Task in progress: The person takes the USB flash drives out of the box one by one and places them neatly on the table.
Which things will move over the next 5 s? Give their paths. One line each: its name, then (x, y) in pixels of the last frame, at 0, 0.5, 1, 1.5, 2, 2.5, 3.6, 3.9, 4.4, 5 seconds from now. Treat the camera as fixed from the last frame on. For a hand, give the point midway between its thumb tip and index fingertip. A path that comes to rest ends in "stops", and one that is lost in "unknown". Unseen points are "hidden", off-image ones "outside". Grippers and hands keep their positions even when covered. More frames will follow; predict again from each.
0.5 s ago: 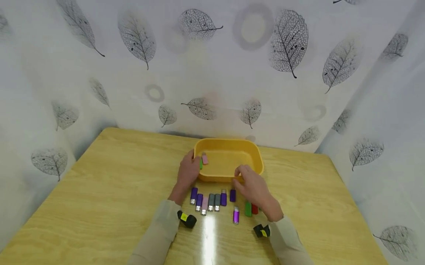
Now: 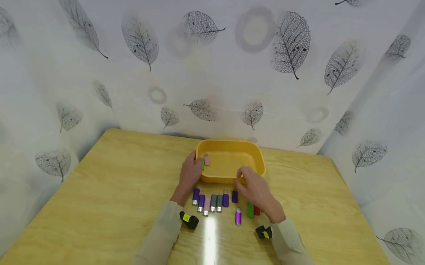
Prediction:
right hand: (237, 180) (237, 180) (237, 180) (238, 182) (237, 180) (234, 176) (206, 167) (206, 165) (206, 165) (207, 168)

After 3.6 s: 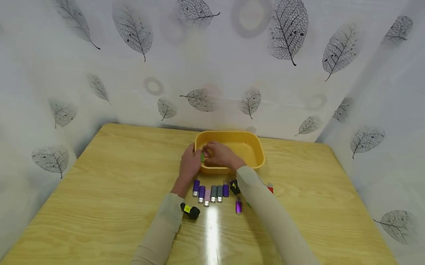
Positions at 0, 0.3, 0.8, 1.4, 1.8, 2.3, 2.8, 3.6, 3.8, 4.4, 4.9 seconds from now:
pink USB flash drive: (206, 153) (206, 152) (206, 152) (206, 155) (207, 154) (208, 153) hidden hidden hidden (230, 157) (238, 158)
right hand: (204, 157) (204, 155) (204, 155) (205, 157) (206, 157) (207, 155) (208, 157) (213, 158) (213, 157) (228, 158) (236, 159)

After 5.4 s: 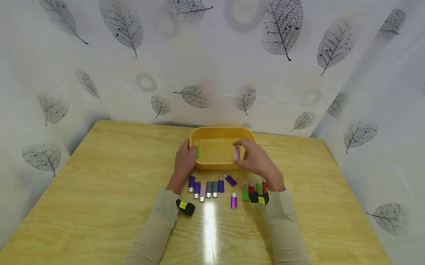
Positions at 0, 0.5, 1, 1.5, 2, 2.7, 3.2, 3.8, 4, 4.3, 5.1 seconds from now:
pink USB flash drive: (237, 153) (246, 166) (246, 166) (245, 175) (245, 178) (243, 179) (241, 181) (241, 181) (241, 180) (242, 183) (241, 179)
right hand: (234, 154) (243, 166) (243, 168) (242, 177) (243, 182) (240, 182) (239, 184) (238, 183) (238, 182) (240, 182) (239, 165)

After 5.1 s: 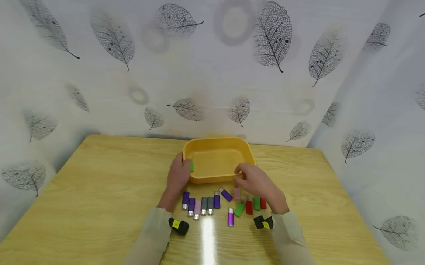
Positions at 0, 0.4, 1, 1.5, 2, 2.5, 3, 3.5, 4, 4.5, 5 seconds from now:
right hand: (234, 177) (234, 177) (235, 177) (234, 176) (234, 175) (234, 175) (231, 174) (204, 164) (193, 167) stops

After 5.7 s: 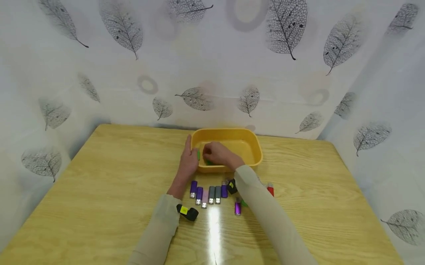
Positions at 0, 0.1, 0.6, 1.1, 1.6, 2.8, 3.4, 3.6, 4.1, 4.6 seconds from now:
green USB flash drive: (208, 162) (209, 162) (203, 159) (207, 160) (207, 160) (227, 149) (268, 156) (269, 160) stops
right hand: (201, 157) (204, 156) (201, 161) (202, 161) (202, 162) (224, 151) (263, 158) (266, 162) stops

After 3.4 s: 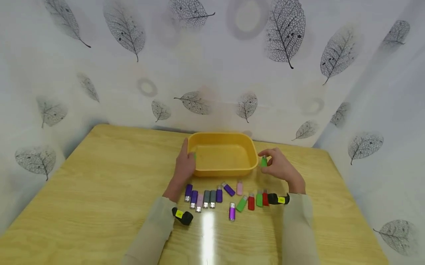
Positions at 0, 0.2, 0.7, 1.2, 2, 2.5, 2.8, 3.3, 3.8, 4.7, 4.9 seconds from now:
green USB flash drive: (264, 161) (266, 165) (267, 168) (265, 167) (265, 167) (265, 167) (265, 167) (265, 168) (265, 171) stops
right hand: (260, 163) (262, 167) (264, 171) (263, 170) (261, 168) (261, 168) (260, 169) (261, 168) (261, 165) (252, 155) (246, 156)

